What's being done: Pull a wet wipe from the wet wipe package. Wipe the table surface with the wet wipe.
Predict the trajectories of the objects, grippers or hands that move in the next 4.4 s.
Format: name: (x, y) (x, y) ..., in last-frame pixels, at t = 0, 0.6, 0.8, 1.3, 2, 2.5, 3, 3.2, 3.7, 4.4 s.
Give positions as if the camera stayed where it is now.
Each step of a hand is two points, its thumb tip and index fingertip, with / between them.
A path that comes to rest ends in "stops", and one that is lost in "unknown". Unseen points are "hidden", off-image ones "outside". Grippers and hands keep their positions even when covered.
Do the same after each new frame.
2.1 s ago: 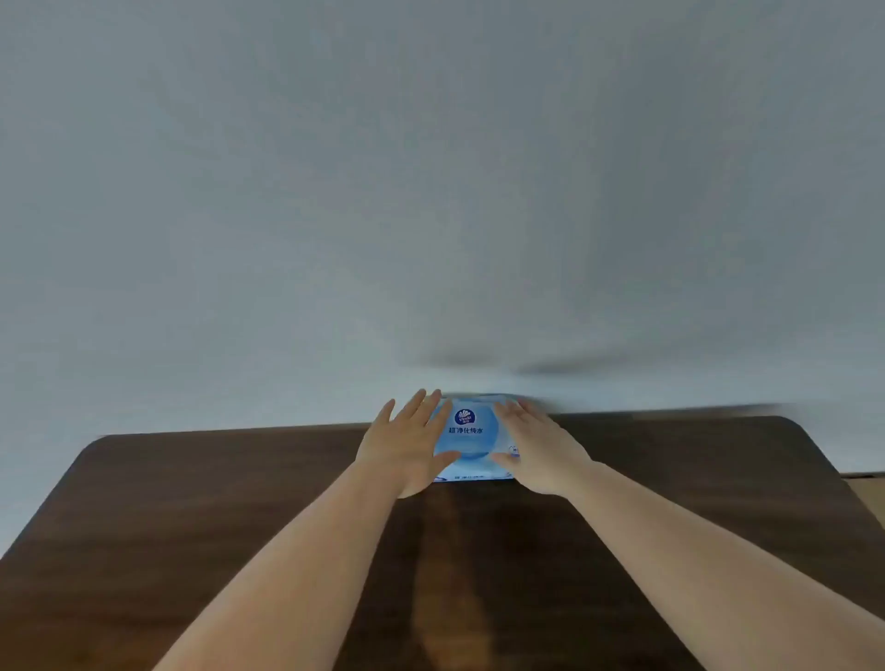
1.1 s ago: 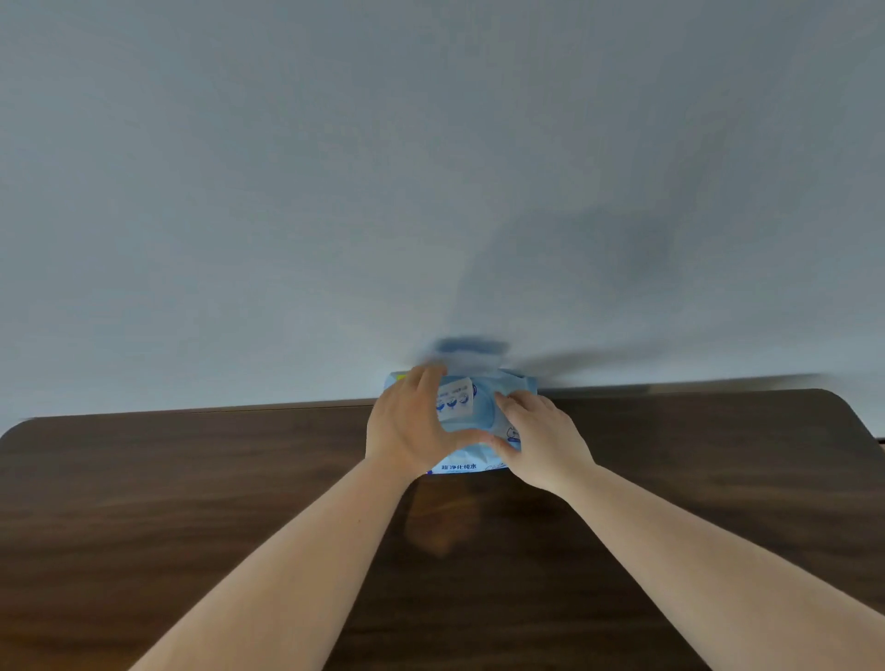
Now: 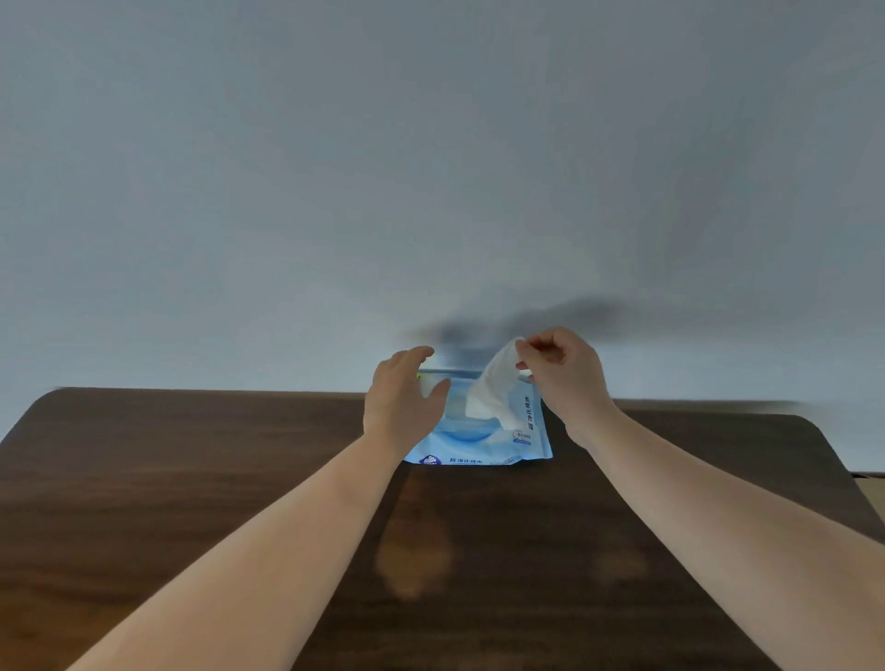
white wet wipe: (496, 387) (459, 404) (371, 403) (281, 565) (198, 564) (166, 564) (22, 538) (27, 537) (292, 527) (672, 549)
left hand: (445, 375)/(432, 348) (421, 389)/(426, 386) (328, 391)/(342, 383) (173, 586)/(174, 536) (105, 629)/(88, 582) (59, 654)/(3, 609) (61, 651)/(8, 604) (63, 648)/(9, 602) (153, 617)/(122, 556) (572, 599)/(545, 517)
right hand: (519, 341)/(523, 348) (482, 363)/(487, 366) (400, 398)/(409, 406) (279, 557)/(280, 551) (204, 527)/(219, 524) (126, 575)/(160, 509) outside/(10, 499) outside/(12, 499) (262, 531)/(291, 477) (649, 536)/(677, 502)

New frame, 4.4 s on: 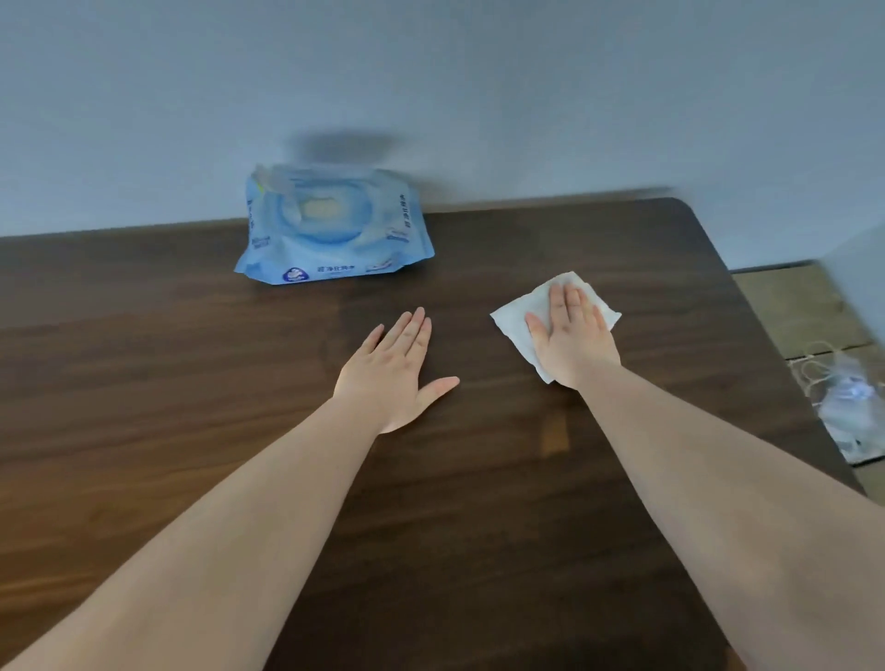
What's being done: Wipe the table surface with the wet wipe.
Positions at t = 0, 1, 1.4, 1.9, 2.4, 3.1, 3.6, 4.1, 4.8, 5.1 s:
white wet wipe: (555, 324) (520, 318) (260, 338) outside outside (371, 343) (652, 325) (713, 367) (486, 416) (240, 463)
left hand: (456, 372)/(430, 310) (458, 362)/(418, 302) (114, 455)/(30, 400) outside outside (269, 429)/(230, 368) (534, 391)/(504, 323) (559, 389)/(516, 321) (372, 432)/(327, 380) (34, 605)/outside
right hand: (533, 314)/(560, 283) (499, 312)/(520, 275) (224, 338)/(246, 288) outside outside (342, 345)/(357, 297) (632, 317)/(655, 288) (694, 357)/(719, 326) (464, 419)/(472, 364) (204, 479)/(211, 411)

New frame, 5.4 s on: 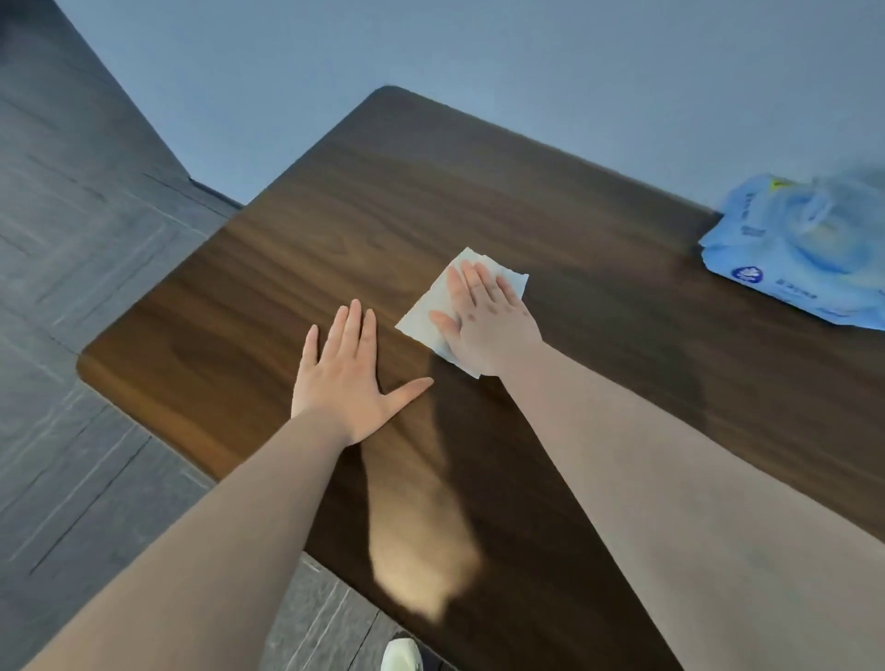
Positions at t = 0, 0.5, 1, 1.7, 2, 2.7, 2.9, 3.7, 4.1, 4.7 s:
white wet wipe: (462, 310) (331, 247) (394, 269) outside outside outside (883, 487) (396, 302) (312, 272) (408, 333)
left hand: (430, 372)/(367, 304) (416, 370)/(368, 300) (426, 372)/(369, 303) (762, 495)/(733, 409) outside outside (735, 492)/(698, 393) (370, 389)/(308, 318) (354, 387)/(305, 310) (367, 393)/(323, 323)
right hand: (439, 307)/(454, 265) (305, 248)/(319, 212) (371, 270)/(385, 231) (873, 482)/outside outside outside (865, 471)/outside (372, 303)/(394, 261) (279, 275)/(300, 234) (380, 334)/(405, 289)

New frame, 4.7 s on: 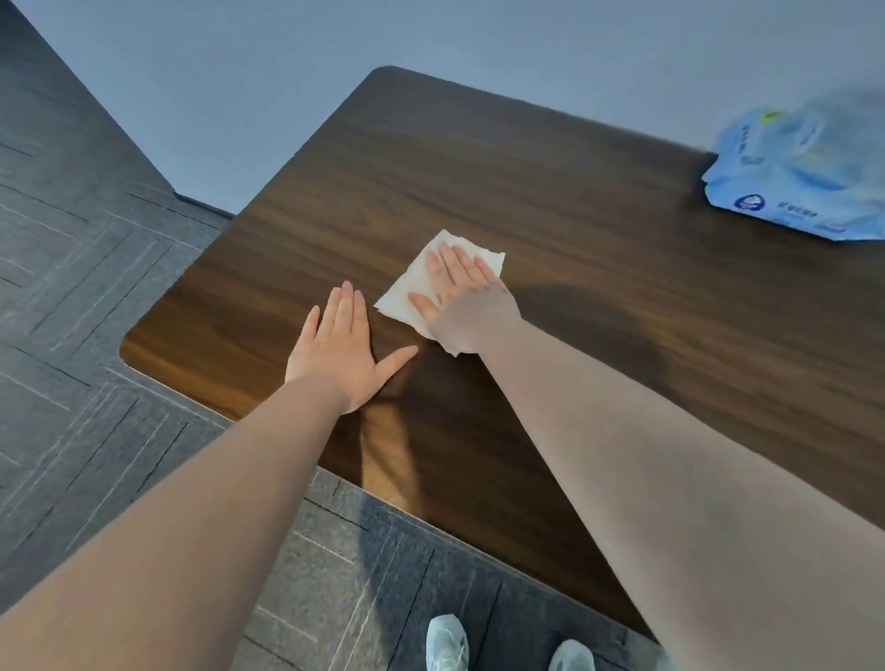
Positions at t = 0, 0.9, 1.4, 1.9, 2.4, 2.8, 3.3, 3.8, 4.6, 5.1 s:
white wet wipe: (441, 289) outside outside outside (519, 311) (343, 272) (334, 282) (522, 328) outside outside
left hand: (415, 343)/(360, 287) outside outside (769, 459)/(708, 357) (386, 383)/(315, 314) (376, 375)/(313, 306) (377, 381)/(315, 308) (476, 393)/(427, 319) outside/(862, 432) outside/(853, 440)
right hand: (417, 291)/(433, 249) outside outside outside (494, 308)/(517, 265) (314, 275)/(332, 236) (302, 290)/(313, 245) (499, 328)/(515, 283) outside outside

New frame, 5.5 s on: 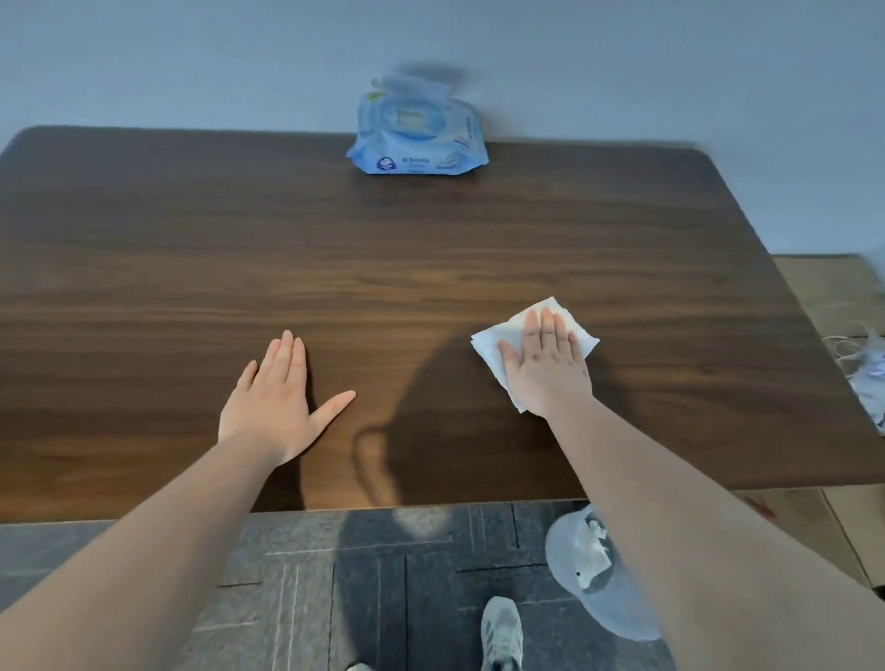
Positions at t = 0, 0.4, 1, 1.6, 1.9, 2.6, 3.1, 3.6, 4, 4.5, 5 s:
white wet wipe: (534, 351) (244, 350) (26, 354) (229, 371) (463, 360) (712, 390) (546, 387) (158, 411) outside (16, 455) (342, 409)
left hand: (351, 388)/(297, 334) (91, 455)/(19, 403) (42, 462)/(15, 400) (162, 441)/(109, 379) (356, 424)/(318, 350) (475, 405)/(432, 336) (355, 418)/(318, 352) (2, 505)/outside outside (8, 524)/outside (247, 447)/(198, 362)
right hand: (508, 342)/(537, 309) (210, 352)/(236, 306) outside/(3, 322) (197, 381)/(215, 331) (439, 360)/(461, 319) (686, 376)/(724, 356) (518, 377)/(551, 341) (113, 421)/(144, 363) outside outside (308, 420)/(328, 361)

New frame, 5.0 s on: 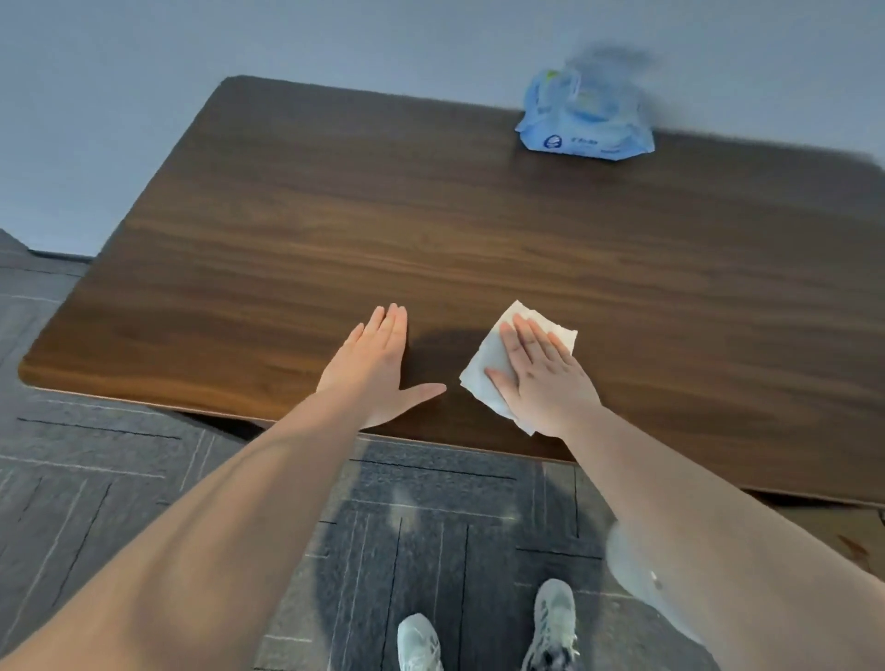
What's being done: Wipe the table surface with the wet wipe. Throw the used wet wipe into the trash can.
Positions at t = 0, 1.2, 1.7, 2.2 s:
white wet wipe: (517, 364) outside outside (779, 572)
left hand: (446, 381)/(403, 300) outside outside outside
right hand: (490, 368)/(503, 319) outside outside (805, 592)/(801, 579)

